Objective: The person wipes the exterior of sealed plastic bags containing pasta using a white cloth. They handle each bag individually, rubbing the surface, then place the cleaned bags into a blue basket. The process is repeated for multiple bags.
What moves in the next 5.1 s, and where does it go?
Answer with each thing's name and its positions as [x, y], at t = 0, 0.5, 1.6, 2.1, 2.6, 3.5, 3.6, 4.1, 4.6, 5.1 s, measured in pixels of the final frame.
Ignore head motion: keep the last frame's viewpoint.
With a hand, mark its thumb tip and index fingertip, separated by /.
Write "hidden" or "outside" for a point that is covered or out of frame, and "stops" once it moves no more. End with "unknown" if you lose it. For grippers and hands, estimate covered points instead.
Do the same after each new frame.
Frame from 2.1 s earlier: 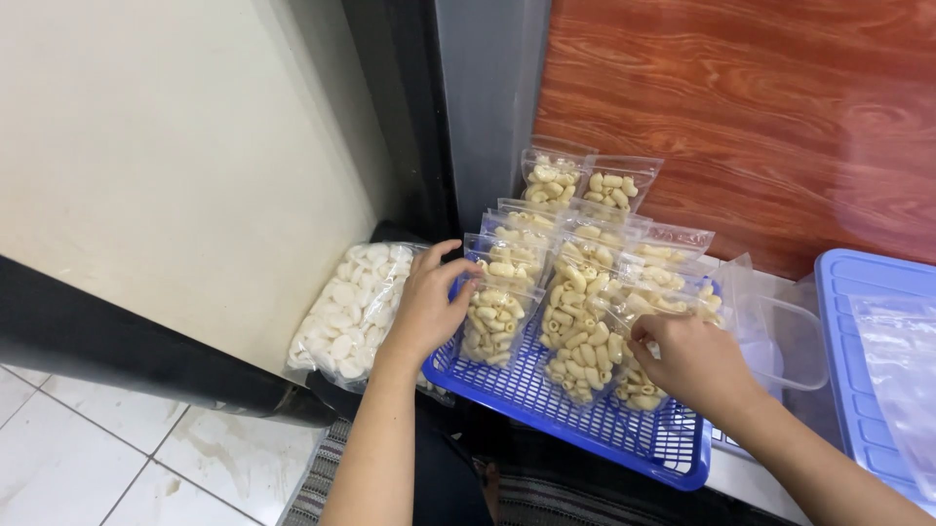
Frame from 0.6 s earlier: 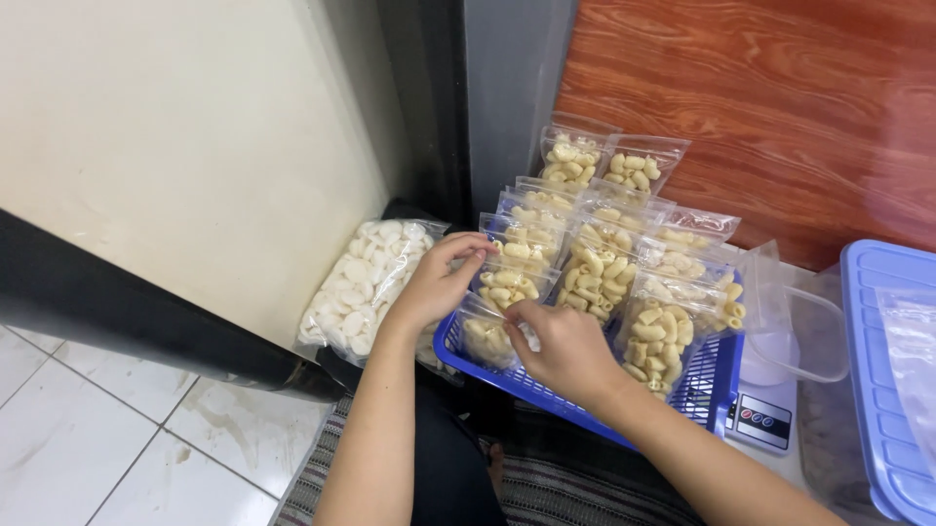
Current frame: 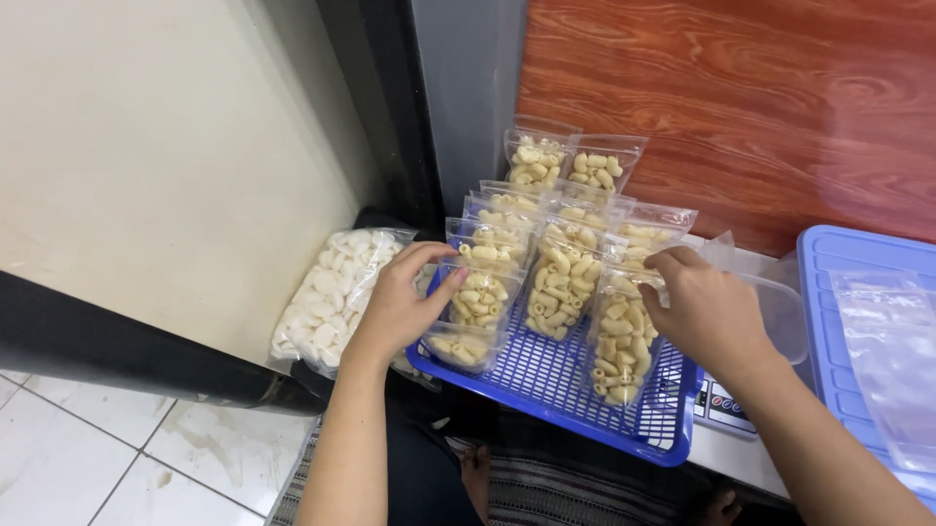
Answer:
white cloth: hidden hidden hidden [622, 293] [608, 282] [607, 251] [606, 249] [631, 268] [656, 287] [614, 287]
zip bag of pasta: [630, 289] [631, 300] [627, 309] [564, 331] [553, 324] [558, 300] [557, 301] [556, 294] [560, 297] [571, 280]
zip bag of pasta: [635, 259] [635, 259] [635, 259] [635, 259] [635, 259] [635, 259] [635, 259] [635, 259] [631, 350] [570, 329]
left hand: [463, 275]/[461, 254] [469, 275]/[464, 253] [464, 273]/[462, 254] [466, 259]/[459, 252] [569, 373]/[517, 345] [540, 320]/[537, 310] [549, 302]/[536, 315] [532, 310]/[527, 316] [541, 297]/[528, 312] [582, 368]/[527, 336]
right hand: [650, 293]/[650, 271] [655, 293]/[655, 269] [659, 294]/[656, 295] [599, 290]/[594, 291] [582, 274]/[577, 269] [588, 244]/[578, 243] [588, 249]/[578, 241] [631, 282]/[620, 262] [632, 305]/[626, 304] [586, 291]/[581, 297]

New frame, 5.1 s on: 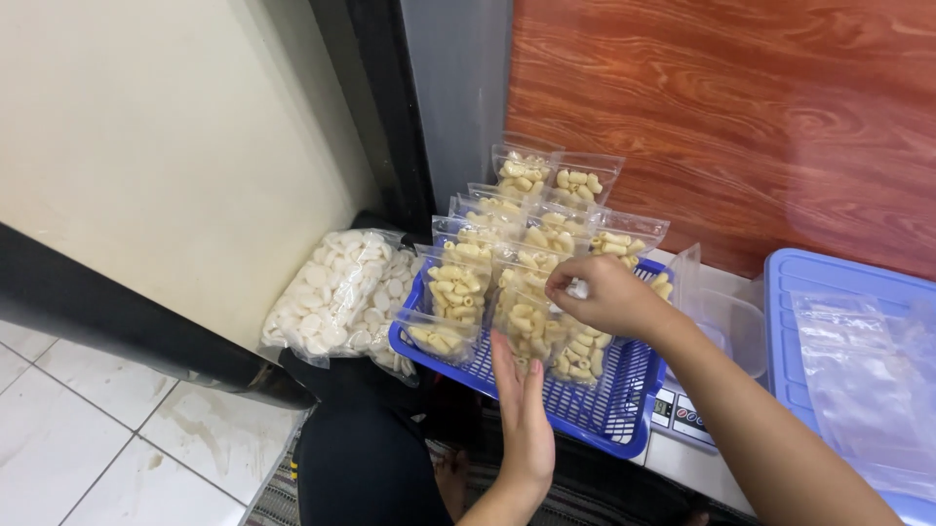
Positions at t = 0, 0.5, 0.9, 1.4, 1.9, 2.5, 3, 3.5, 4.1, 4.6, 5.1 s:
white cloth: [576, 289] [570, 279] [588, 281] [609, 283] [628, 286] [635, 301] [570, 307] [534, 319] [700, 248] [679, 272] hidden
zip bag of pasta: [529, 324] [517, 310] [516, 314] [517, 310] [516, 309] [512, 316] [515, 308] stops
zip bag of pasta: [581, 355] [581, 355] [581, 355] [581, 355] [581, 355] [586, 358] [532, 350] [500, 339] [507, 351] stops
zip bag of pasta: [664, 286] [664, 286] [664, 286] [664, 286] [664, 286] [664, 286] [664, 286] [664, 286] [664, 286] [650, 287] [602, 288]
left hand: [533, 359]/[492, 331] [508, 337]/[489, 318] [500, 335]/[497, 320] [493, 334]/[493, 327] [487, 332]/[495, 323] [492, 333]/[498, 317] [516, 350]/[505, 314] [516, 372]/[518, 357] [566, 408]/[571, 385] [590, 419]/[594, 399] [603, 453]/[604, 422]
right hand: [550, 292]/[546, 298] [542, 275]/[535, 262] [634, 279]/[636, 281] [615, 282]/[615, 284] [616, 301]/[599, 282] [609, 323]/[603, 333] [546, 319]/[534, 323] [519, 316]/[504, 311] [694, 247]/[716, 226] [674, 277]/[655, 269] [625, 252]/[636, 263]

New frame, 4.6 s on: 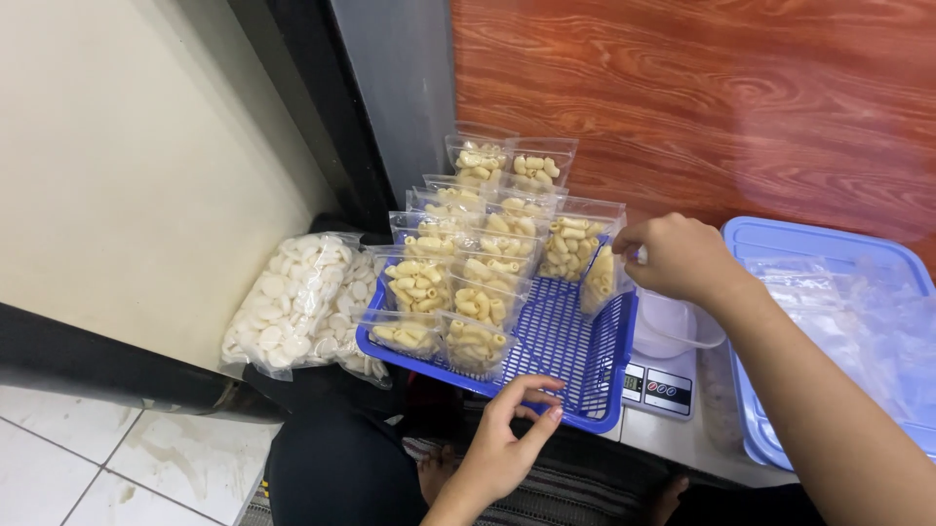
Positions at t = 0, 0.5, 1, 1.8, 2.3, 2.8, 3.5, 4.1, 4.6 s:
wiped zip bag of pasta: [537, 169] [537, 169] [537, 169] [537, 169] [553, 174] [612, 149] [604, 413] [579, 391] [583, 393]
white cloth: [639, 254] hidden hidden hidden hidden [749, 184] [635, 336] [547, 373] [549, 366]
zip bag of pasta: [601, 275] [561, 278] stops
left hand: [559, 409]/[563, 389] [575, 442]/[575, 410] [587, 451]/[589, 434] [487, 478]/[444, 443] unknown
right hand: [634, 259]/[616, 253] [587, 238]/[599, 248] [581, 238]/[591, 233] [559, 161]/[560, 131] [572, 154]/[577, 153] [711, 145]/[717, 144] [658, 350]/[643, 310] [566, 385]/[541, 361] [564, 389]/[548, 355]

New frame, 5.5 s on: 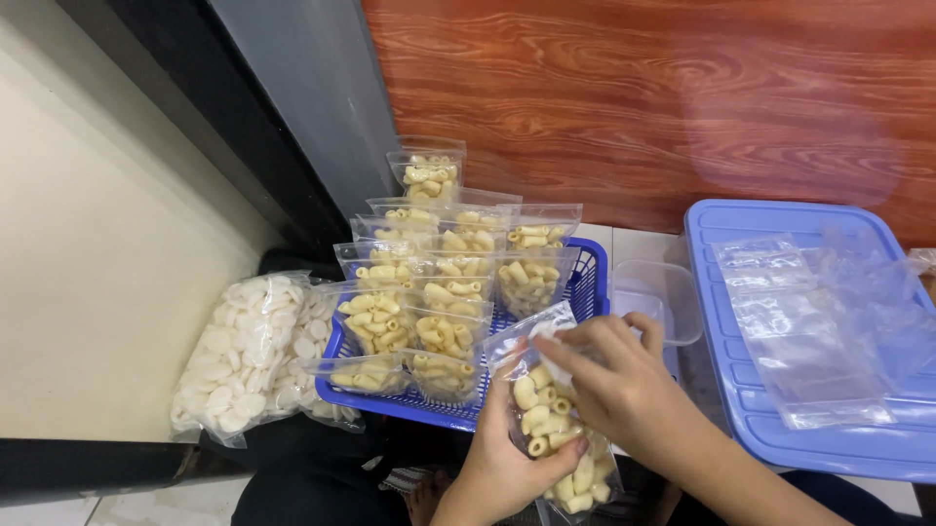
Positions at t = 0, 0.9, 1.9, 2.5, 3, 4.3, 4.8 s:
wiped zip bag of pasta: [553, 416] [521, 393] [472, 380] [483, 382] [508, 394] [460, 378] [524, 415]
white cloth: [553, 358] [549, 370] [481, 433] [468, 441] [484, 417] [475, 449] [524, 352]
left hand: [585, 440]/[527, 341] [520, 397]/[490, 336] [427, 389]/[499, 343] [425, 383]/[511, 350] [436, 388]/[525, 357] [413, 379]/[480, 341] [487, 394]/[529, 351]
right hand: [572, 370]/[538, 346] [575, 384]/[532, 360] outside/[473, 456] outside/[468, 463] outside/[473, 435] outside/[463, 480] [550, 512]/[512, 366]

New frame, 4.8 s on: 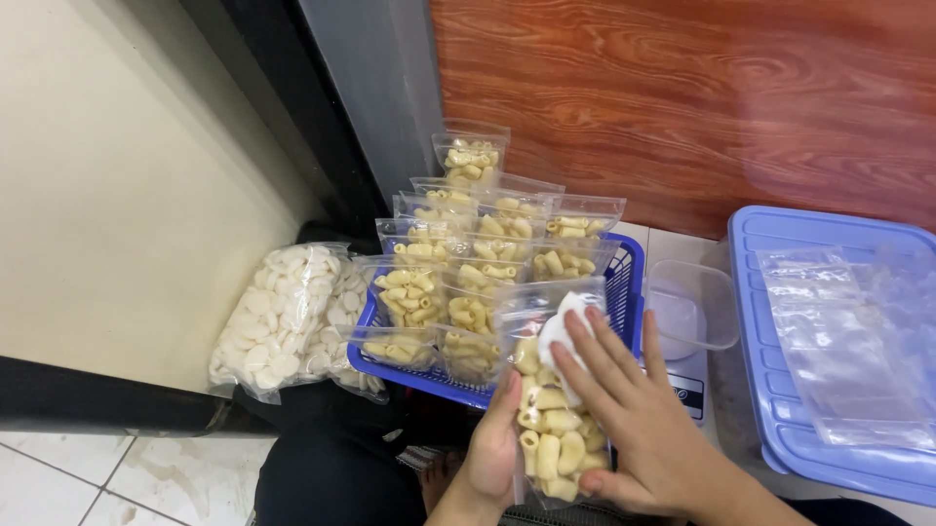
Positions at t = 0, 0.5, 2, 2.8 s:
wiped zip bag of pasta: [554, 397] [531, 402] [554, 400] [528, 374]
white cloth: [565, 333] [550, 379] [566, 342] [574, 400]
left hand: [520, 373]/[563, 336] [489, 384]/[542, 342] [536, 391]/[560, 326] [514, 388]/[476, 318]
right hand: [580, 489]/[550, 346] outside/[538, 389] [561, 493]/[555, 355] [568, 473]/[575, 417]

